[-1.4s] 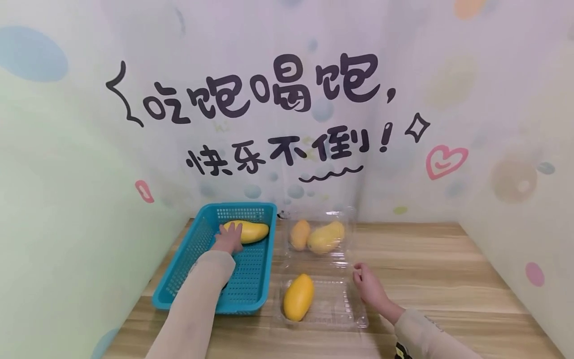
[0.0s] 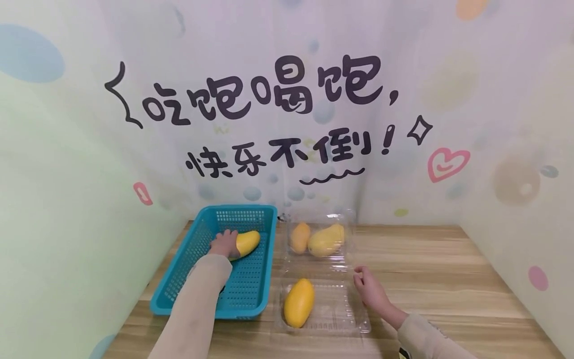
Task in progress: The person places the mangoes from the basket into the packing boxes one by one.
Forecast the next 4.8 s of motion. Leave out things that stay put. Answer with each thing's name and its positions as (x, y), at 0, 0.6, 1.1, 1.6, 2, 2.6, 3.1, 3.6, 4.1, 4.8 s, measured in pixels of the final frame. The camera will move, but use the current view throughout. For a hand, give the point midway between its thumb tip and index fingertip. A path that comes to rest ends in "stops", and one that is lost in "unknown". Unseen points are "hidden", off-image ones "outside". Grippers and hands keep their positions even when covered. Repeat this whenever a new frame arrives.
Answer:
large yellow mango: (240, 244) (241, 256) (243, 249) (262, 234) (310, 262) (339, 294) (339, 301) (338, 303) (337, 303) (332, 306)
left hand: (237, 244) (240, 257) (241, 246) (266, 232) (310, 257) (341, 288) (341, 298) (341, 301) (342, 302) (309, 247)

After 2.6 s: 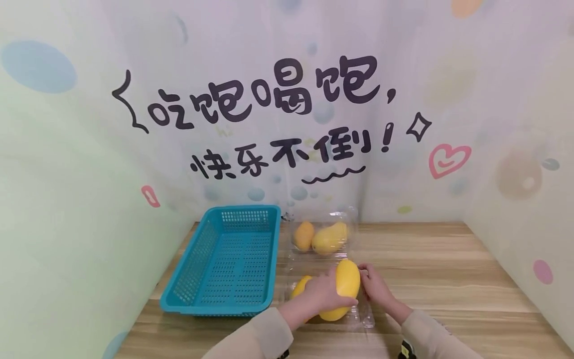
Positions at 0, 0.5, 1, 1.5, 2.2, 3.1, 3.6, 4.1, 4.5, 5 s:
large yellow mango: (342, 290) (342, 297) (341, 299) (340, 300) (336, 302) stops
left hand: (344, 284) (343, 294) (344, 297) (345, 299) (311, 244) (284, 221) (281, 227) (280, 257) (284, 296) (290, 324)
right hand: (356, 269) (356, 270) (355, 269) (356, 271) (356, 270) (355, 268) (359, 271) (365, 270) (370, 283) (367, 301)

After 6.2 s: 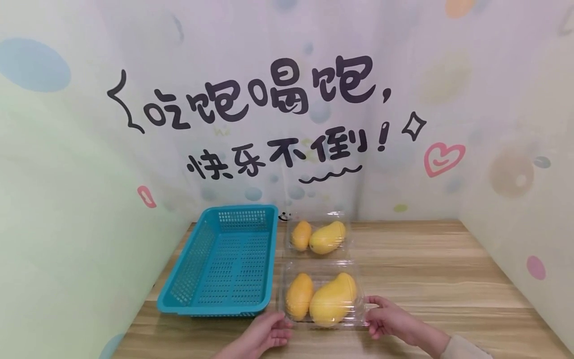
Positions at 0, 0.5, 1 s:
left hand: (286, 317) (287, 313) (288, 304)

